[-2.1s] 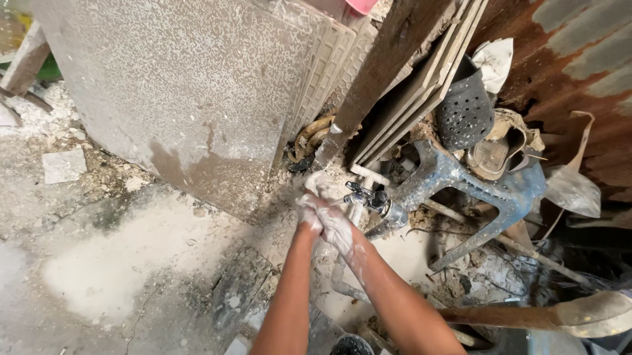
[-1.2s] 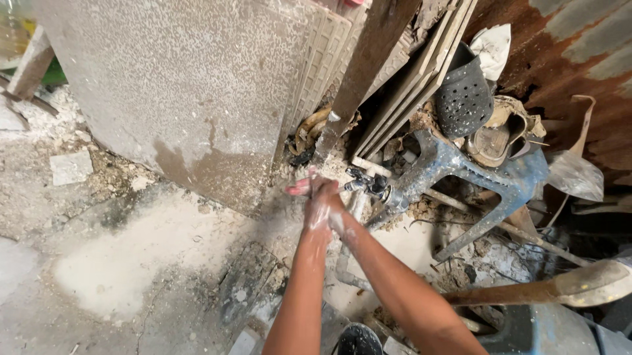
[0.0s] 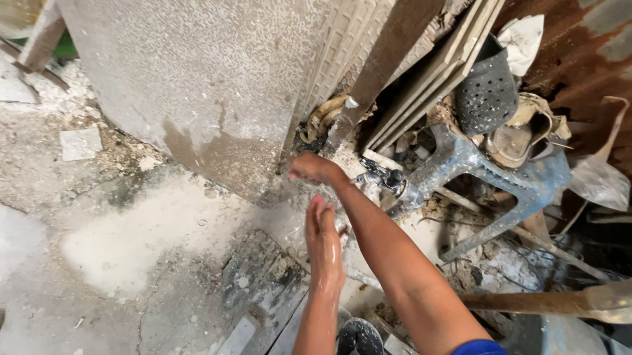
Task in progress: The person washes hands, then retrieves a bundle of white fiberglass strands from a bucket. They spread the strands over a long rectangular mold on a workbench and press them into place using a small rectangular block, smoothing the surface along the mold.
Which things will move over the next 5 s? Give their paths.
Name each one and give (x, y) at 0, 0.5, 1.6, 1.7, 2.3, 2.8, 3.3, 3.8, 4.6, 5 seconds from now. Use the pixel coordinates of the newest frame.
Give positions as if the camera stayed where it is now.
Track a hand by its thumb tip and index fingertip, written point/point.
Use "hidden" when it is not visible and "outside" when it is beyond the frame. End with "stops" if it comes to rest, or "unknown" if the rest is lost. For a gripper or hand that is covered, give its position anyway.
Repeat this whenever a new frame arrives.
left hand: (328, 208)/(317, 193) (328, 164)/(331, 181) (346, 177)/(345, 177) (324, 161)/(327, 174) (328, 172)/(337, 170) (328, 188)/(331, 175) (393, 216)/(385, 222) outside/(153, 319) unknown
right hand: (286, 165)/(293, 176) (310, 159)/(304, 172) (290, 160)/(295, 177) (299, 158)/(297, 168) (311, 185)/(310, 192) (319, 182)/(316, 184) (339, 210)/(321, 201) (301, 252)/(244, 292) unknown

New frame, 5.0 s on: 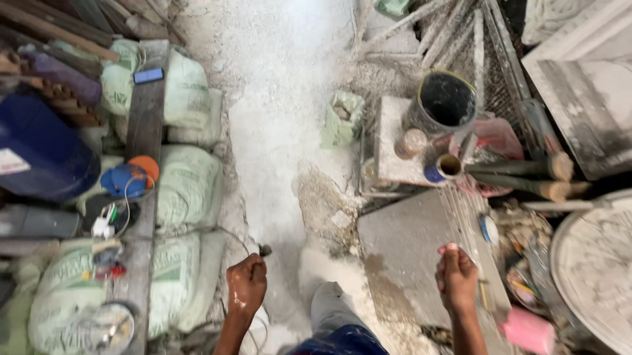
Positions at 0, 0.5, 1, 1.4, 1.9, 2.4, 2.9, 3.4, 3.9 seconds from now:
left hand: (257, 265)/(262, 267) (269, 100)/(260, 107) outside outside outside outside outside outside outside
right hand: (451, 247)/(441, 254) (349, 96)/(355, 97) outside outside outside outside outside outside outside

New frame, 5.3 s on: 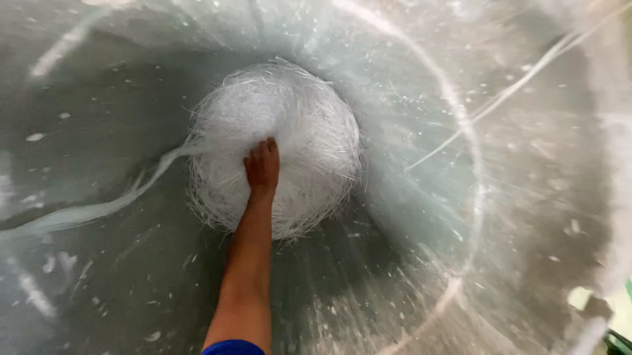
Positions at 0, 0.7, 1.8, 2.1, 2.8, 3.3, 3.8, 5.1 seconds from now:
bundle of white fiberglass strands: (265, 133) (284, 294) hidden hidden outside outside outside outside
left hand: (272, 152)/(269, 140) (273, 246)/(285, 213) unknown
right hand: (389, 342)/(380, 336) outside unknown

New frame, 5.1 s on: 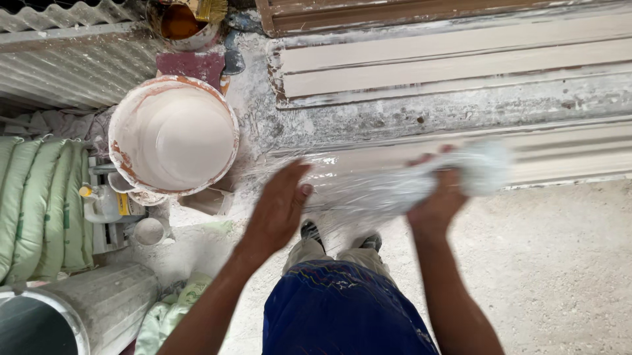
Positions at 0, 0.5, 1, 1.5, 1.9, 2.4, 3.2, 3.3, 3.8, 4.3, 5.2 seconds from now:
bundle of white fiberglass strands: (425, 178) (536, 148) (405, 176) (572, 88) (510, 122) (519, 142) outside outside outside outside outside
left hand: (300, 193)/(302, 175) (261, 203)/(258, 206) (285, 195)/(276, 179) (303, 189)/(293, 185) (388, 184)/(390, 182) (452, 191)/(446, 187) (403, 179)/(399, 180) (384, 188)/(365, 174) (408, 180)/(399, 185) (449, 178)/(445, 180) (590, 182)/(580, 178)
right hand: (457, 161)/(455, 150) (573, 126)/(565, 112) (421, 155)/(426, 140) outside (525, 111)/(516, 94) (575, 116)/(563, 100) outside outside outside outside outside

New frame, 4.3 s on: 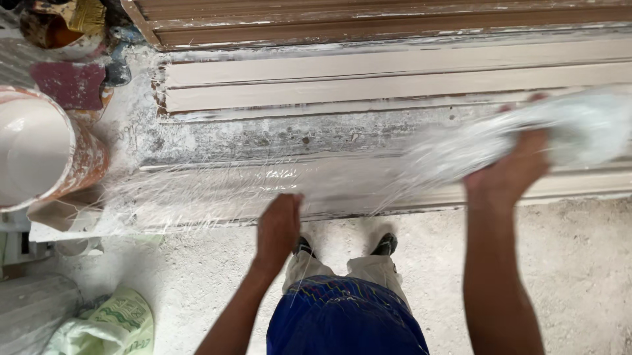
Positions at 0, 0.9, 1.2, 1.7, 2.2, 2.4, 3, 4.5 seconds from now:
bundle of white fiberglass strands: (518, 131) (488, 156) (619, 101) outside outside (582, 165) (618, 151) outside
left hand: (297, 201)/(298, 202) (437, 210)/(435, 205) (358, 194)/(345, 185) (386, 201)/(376, 195) (416, 193)/(410, 198) (455, 207)/(445, 186) (564, 203)/(538, 186) (539, 186)/(527, 178)
right hand: (540, 123)/(530, 104) (534, 131)/(515, 118) outside/(629, 77) outside outside outside/(618, 128) outside outside

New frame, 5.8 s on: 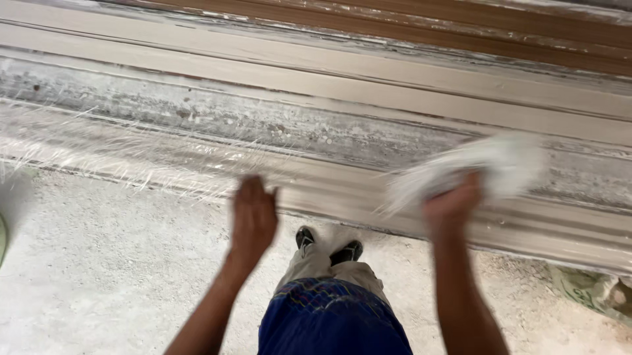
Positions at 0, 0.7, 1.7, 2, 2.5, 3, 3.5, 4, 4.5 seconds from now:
bundle of white fiberglass strands: (469, 166) (391, 198) (583, 208) outside (578, 212) (530, 234) (575, 241) outside outside
left hand: (276, 191)/(263, 179) (342, 239)/(345, 224) (380, 215)/(371, 199) (419, 227)/(416, 228) (450, 243)/(452, 244) (483, 257)/(485, 249) (503, 268)/(494, 248) (520, 244)/(504, 229) (483, 238)/(466, 230)
right hand: (480, 159)/(462, 155) (457, 185)/(441, 171) (597, 200)/(576, 183) outside (613, 200)/(592, 188) (600, 216)/(581, 203) (614, 240)/(591, 218) outside outside

